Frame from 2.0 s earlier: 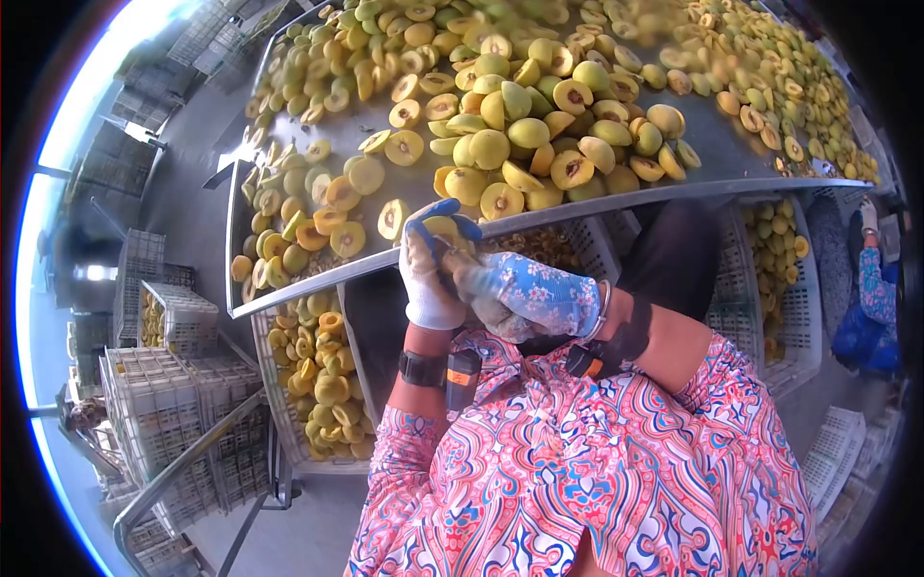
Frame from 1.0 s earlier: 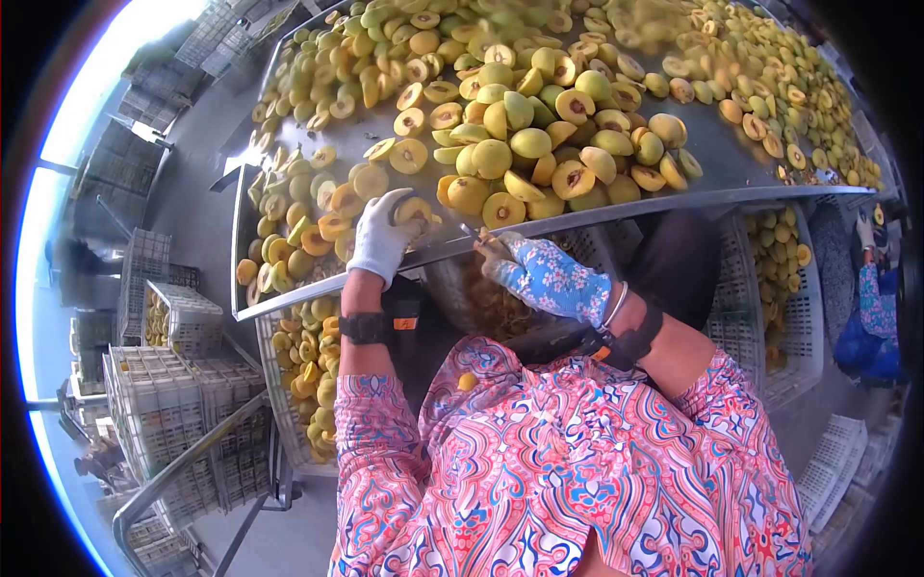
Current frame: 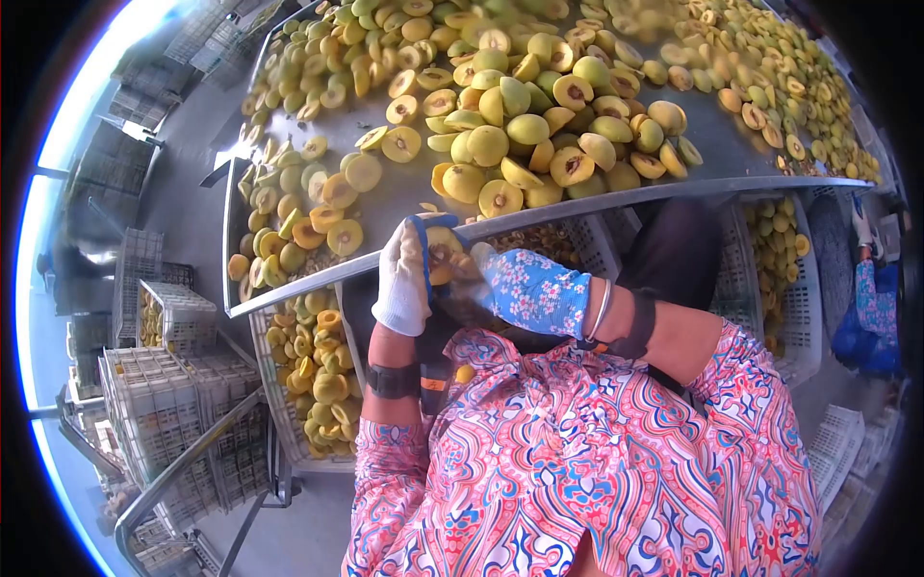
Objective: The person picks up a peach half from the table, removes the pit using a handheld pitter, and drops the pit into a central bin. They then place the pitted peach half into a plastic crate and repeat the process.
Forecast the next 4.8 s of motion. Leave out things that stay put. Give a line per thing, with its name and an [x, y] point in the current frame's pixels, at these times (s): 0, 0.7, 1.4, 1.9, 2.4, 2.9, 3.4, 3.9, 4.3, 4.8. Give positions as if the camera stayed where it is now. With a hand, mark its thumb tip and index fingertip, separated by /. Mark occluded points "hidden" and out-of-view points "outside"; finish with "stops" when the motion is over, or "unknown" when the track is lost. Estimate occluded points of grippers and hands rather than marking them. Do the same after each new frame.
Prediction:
handheld pitter: [465, 267] [453, 275] [441, 382] [440, 359] [500, 281] [492, 285] [480, 293] [464, 300] [489, 290] [455, 298]
yellow peach half: [442, 252] [443, 249] [289, 411] hidden hidden hidden hidden hidden hidden hidden
left hand: [407, 219]/[443, 212] [399, 240]/[450, 213] [290, 400]/[284, 401] [297, 397]/[278, 398] [315, 399]/[291, 392] [353, 447]/[333, 430] [329, 369]/[311, 342] [284, 305]/[276, 292] [272, 313]/[262, 307] [227, 327]/[220, 321]
right hand: [470, 297]/[471, 277] [464, 285]/[478, 306] [460, 388]/[441, 380] [449, 382]/[449, 367] [499, 305]/[509, 279] [490, 305]/[502, 284] [478, 310]/[480, 289] [464, 315]/[463, 302] [489, 308]/[488, 293] [455, 313]/[457, 299]

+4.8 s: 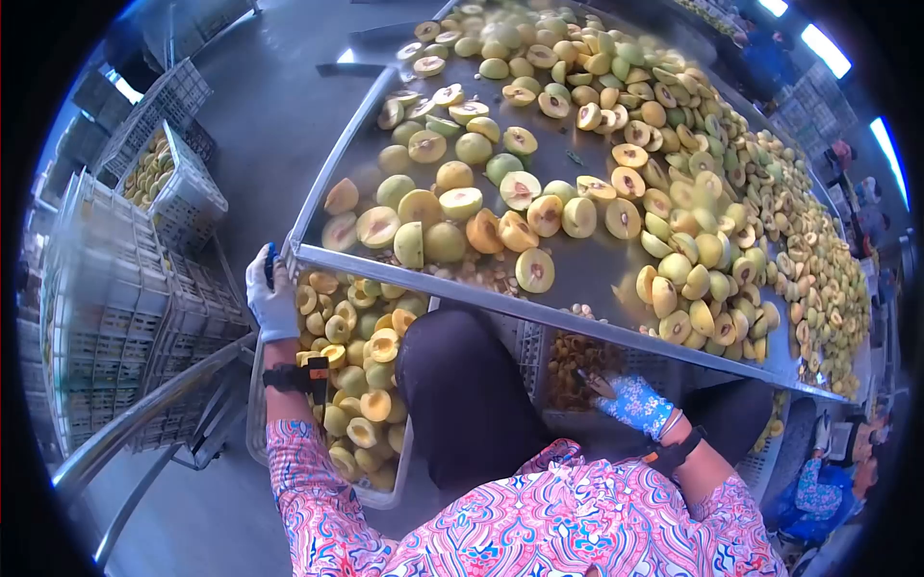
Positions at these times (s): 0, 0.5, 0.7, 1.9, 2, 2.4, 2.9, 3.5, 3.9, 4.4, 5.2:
handheld pitter: [596, 384] [617, 399] [647, 391] [692, 363] [691, 361] [681, 368] [682, 382] [681, 382] [682, 383] [670, 401] [653, 394]
yellow-green peach half: hidden hidden [560, 218] [677, 393] [673, 391] [661, 387] [660, 390] [657, 386] [657, 387] [653, 378] [661, 385]
left hand: [278, 260]/[271, 245] [519, 190]/[532, 170] [560, 228]/[564, 195] [687, 371]/[685, 357] [680, 367]/[682, 358] [667, 358]/[667, 356] [665, 364]/[664, 357] [663, 358]/[662, 361] [661, 365]/[665, 359] [655, 366]/[661, 356] [663, 366]/[665, 355]
right hand: [597, 399]/[592, 383] [620, 417]/[621, 399] [645, 410]/[645, 388] [681, 395]/[679, 374] [679, 391]/[677, 366] [672, 390]/[677, 361] [678, 393]/[679, 383] [674, 400]/[676, 388] [676, 406]/[677, 391] [668, 410]/[675, 396] [642, 419]/[644, 398]

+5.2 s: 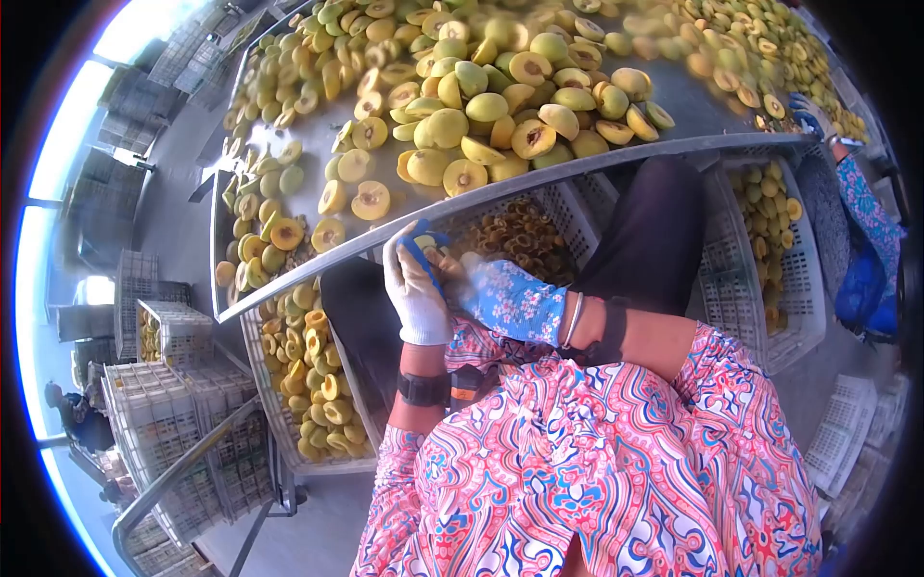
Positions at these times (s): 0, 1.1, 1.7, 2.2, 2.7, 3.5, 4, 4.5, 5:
handheld pitter: [446, 264] [447, 275] [436, 275] [435, 274] [428, 274] [442, 279] [445, 285] [434, 264] [432, 269]
yellow-green peach half: [429, 252] [429, 264] [419, 259] [418, 262] [411, 261] [429, 276] [431, 281] [420, 261] [413, 264]
left hand: [393, 238]/[417, 222] [393, 241]/[426, 238] [380, 242]/[411, 235] [381, 250]/[414, 233] [371, 245]/[412, 233] [387, 241]/[438, 251] [404, 234]/[442, 259] [390, 230]/[425, 231] [374, 242]/[411, 232]
right hand: [453, 295]/[435, 274] [452, 307]/[432, 284] [435, 298]/[443, 292] [440, 296]/[430, 290] [437, 303]/[427, 284] [456, 297]/[465, 276] [462, 295]/[467, 279] [447, 291]/[429, 263] [440, 290]/[438, 271]

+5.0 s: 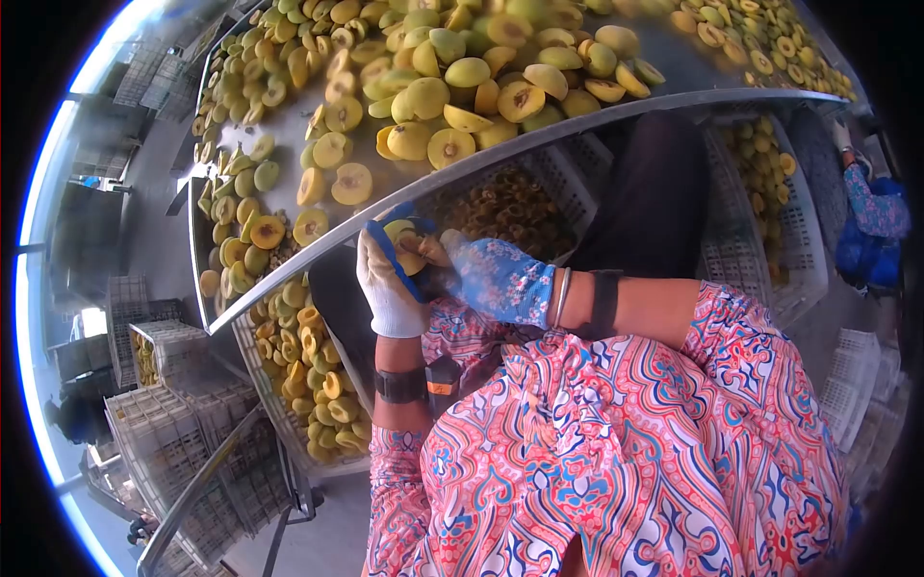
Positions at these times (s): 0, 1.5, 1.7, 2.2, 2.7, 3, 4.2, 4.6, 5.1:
handheld pitter: [426, 248] [457, 257] [447, 258] [445, 261] [443, 260] [434, 261] [497, 260] hidden hidden
yellow-green peach half: [404, 245] [442, 248] [433, 243] [435, 249] [437, 246] [432, 247] hidden hidden hidden
left hand: [359, 225]/[399, 211] [414, 229]/[440, 229] [413, 230]/[422, 221] [401, 227]/[420, 224] [412, 232]/[429, 221] [400, 236]/[430, 224] [304, 420]/[293, 404] [374, 454]/[351, 428] [341, 402]/[315, 384]
right hand: [438, 270]/[433, 249] [454, 273]/[437, 266] [451, 279]/[442, 276] [450, 287]/[449, 292] [436, 278]/[453, 286] [433, 274]/[454, 281] [500, 272]/[501, 262] [516, 270]/[523, 260] [515, 275]/[522, 261]

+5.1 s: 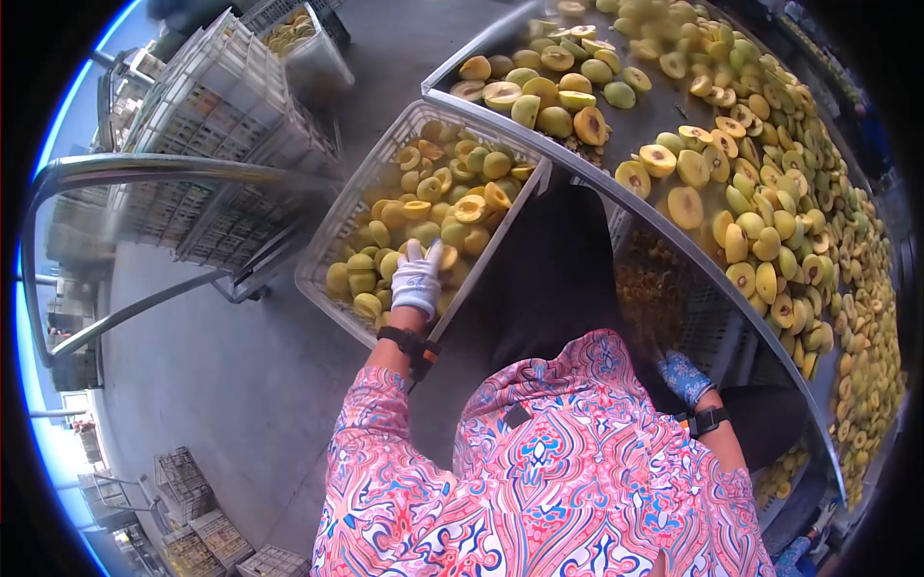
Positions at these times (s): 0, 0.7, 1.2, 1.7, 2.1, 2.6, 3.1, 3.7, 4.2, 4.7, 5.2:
handheld pitter: hidden hidden hidden [725, 322] [731, 322] [723, 320] [742, 347] [685, 332] [712, 336] [762, 305] [724, 320]
yellow peach half: [684, 206] [684, 206] [684, 206] [709, 219] [722, 278] [719, 294] [734, 307] hidden hidden hidden hidden
yellow peach half: [657, 160] [657, 160] [657, 160] [657, 160] [657, 160] [657, 160] [657, 160] [657, 160] [680, 161] [744, 287] [713, 291]
left hand: [433, 278]/[436, 240] [350, 249]/[337, 238] [459, 164]/[453, 148] [722, 231]/[717, 209] [744, 235]/[745, 261] [739, 260]/[735, 261] [744, 266]/[752, 289] [540, 155]/[529, 126] [682, 193]/[692, 147] [770, 321]/[756, 248] [734, 279]/[735, 266]
right hand: [654, 364]/[659, 360] [658, 363]/[661, 359] [647, 380]/[646, 376] [720, 340]/[722, 320] [728, 330]/[735, 303] [713, 340]/[715, 323] [749, 344]/[732, 364] [678, 358]/[674, 340] [708, 351]/[709, 332] [753, 328]/[752, 304] [714, 350]/[715, 331]

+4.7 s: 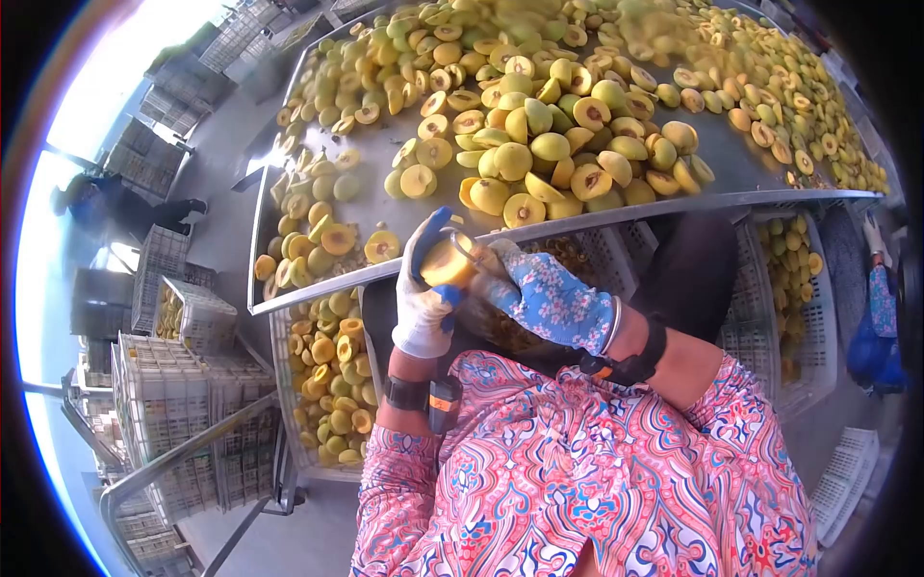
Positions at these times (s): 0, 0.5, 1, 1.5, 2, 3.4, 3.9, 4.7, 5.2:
handheld pitter: [478, 255] [479, 294] [471, 289] [465, 291] [467, 300] [462, 298] [467, 304] [465, 308] [449, 318]
yellow peach half: [446, 265] [446, 287] [451, 284] [448, 285] [448, 289] [438, 289] [448, 300] [455, 291] [440, 293]
left hand: [445, 289]/[443, 215] [427, 274]/[441, 250] [396, 267]/[447, 240] [410, 265]/[452, 244] [413, 281]/[439, 252] [408, 282]/[424, 257] [424, 280]/[455, 260] [426, 276]/[454, 264] [397, 280]/[438, 264]
right hand: [483, 286]/[473, 264] [490, 327]/[485, 307] [473, 319]/[476, 305] [464, 310]/[472, 300] [464, 322]/[459, 318] [466, 330]/[463, 307] [469, 327]/[478, 310] [461, 328]/[458, 337] [448, 324]/[458, 337]

